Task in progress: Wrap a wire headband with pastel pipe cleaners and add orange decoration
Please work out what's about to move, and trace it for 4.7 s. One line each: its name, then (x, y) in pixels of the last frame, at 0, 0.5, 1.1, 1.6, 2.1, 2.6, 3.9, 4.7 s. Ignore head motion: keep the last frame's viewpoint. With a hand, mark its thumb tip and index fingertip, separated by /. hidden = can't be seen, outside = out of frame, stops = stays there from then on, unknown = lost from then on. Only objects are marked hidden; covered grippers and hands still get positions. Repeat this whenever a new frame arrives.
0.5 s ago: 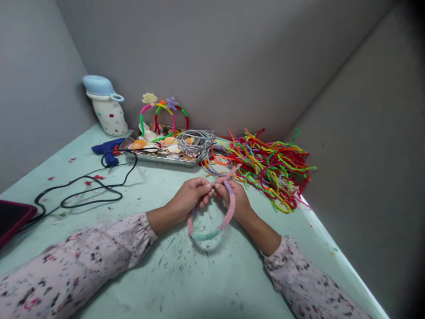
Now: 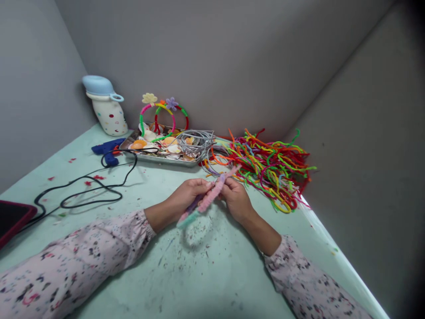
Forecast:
pastel pipe-cleaner-wrapped headband: (191, 217) (178, 207) (163, 196) (159, 192) (160, 198) (168, 204) (198, 216) (219, 245)
left hand: (214, 188)/(213, 192) (214, 185)/(213, 193) (214, 188)/(215, 196) (215, 190)/(217, 198) (215, 189)/(213, 201) (219, 195)/(216, 204) (220, 200)/(219, 203) (216, 186)/(213, 189)
right hand: (216, 184)/(216, 187) (216, 184)/(215, 186) (217, 187)/(215, 187) (218, 189)/(215, 188) (217, 191)/(215, 190) (220, 194)/(216, 191) (221, 191)/(221, 191) (234, 175)/(223, 177)

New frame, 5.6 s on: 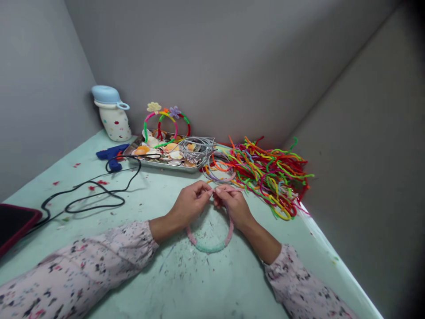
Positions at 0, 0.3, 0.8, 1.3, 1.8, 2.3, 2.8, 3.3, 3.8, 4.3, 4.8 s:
pastel pipe-cleaner-wrapped headband: (211, 250) (211, 250) (211, 249) (211, 251) (210, 251) (210, 251) (209, 251) (207, 250) (202, 257) stops
left hand: (212, 192)/(213, 195) (212, 192)/(212, 192) (210, 191)/(209, 195) (212, 193)/(209, 196) (212, 195)/(209, 197) (213, 195)/(210, 196) (212, 194)/(210, 196) (214, 195)/(212, 198) (214, 198)/(212, 203) stops
right hand: (218, 189)/(215, 195) (216, 191)/(214, 194) (214, 191)/(214, 196) (214, 193)/(215, 197) (214, 193)/(215, 197) (215, 194)/(213, 194) (215, 194)/(212, 194) (216, 195)/(213, 196) (217, 199)/(214, 199) (218, 197)/(215, 195) (218, 195)/(216, 191)

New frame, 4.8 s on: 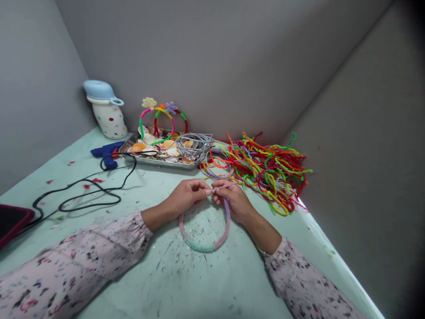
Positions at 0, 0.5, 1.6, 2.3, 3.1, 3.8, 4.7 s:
pastel pipe-cleaner-wrapped headband: (203, 249) (197, 259) (201, 259) (202, 250) (202, 249) (198, 249) (203, 248)

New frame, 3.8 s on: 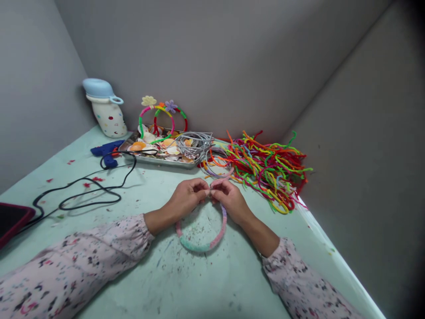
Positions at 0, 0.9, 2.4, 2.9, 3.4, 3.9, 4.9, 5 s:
pastel pipe-cleaner-wrapped headband: (198, 249) (203, 248) (204, 245) (204, 247) (205, 247) (205, 247) (203, 258) (203, 261)

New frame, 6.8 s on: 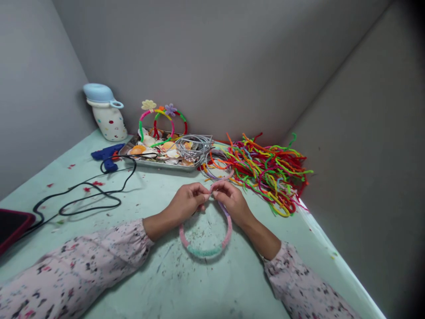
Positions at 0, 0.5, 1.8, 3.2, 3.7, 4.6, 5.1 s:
right hand: (215, 193)/(212, 188) (213, 192)/(211, 191) (210, 194)/(208, 191) (212, 191)/(211, 196) (211, 194)/(211, 199) (212, 194)/(211, 197) (212, 193)/(210, 194)

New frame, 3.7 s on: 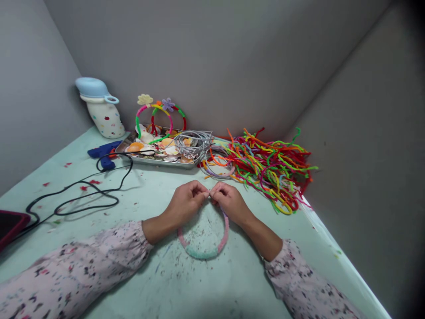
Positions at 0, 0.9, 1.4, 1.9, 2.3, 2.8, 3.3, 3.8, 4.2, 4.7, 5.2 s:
pastel pipe-cleaner-wrapped headband: (203, 256) (203, 256) (206, 254) (205, 255) (203, 255) (195, 257) (178, 245) (185, 263) (188, 263) (192, 268) (190, 260)
left hand: (209, 194)/(207, 195) (210, 193)/(209, 194) (210, 192)/(208, 194) (212, 192)/(209, 196) (212, 193)/(210, 198) (214, 197)/(211, 202) (215, 201)/(211, 206) (215, 205)/(214, 206) (217, 207)/(214, 209) stops
right hand: (212, 193)/(212, 197) (213, 192)/(212, 196) (214, 192)/(212, 193) (214, 192)/(211, 191) (214, 192)/(212, 191) (216, 196)/(213, 192) (216, 198)/(213, 195) (218, 197)/(214, 192) (217, 197)/(215, 191) stops

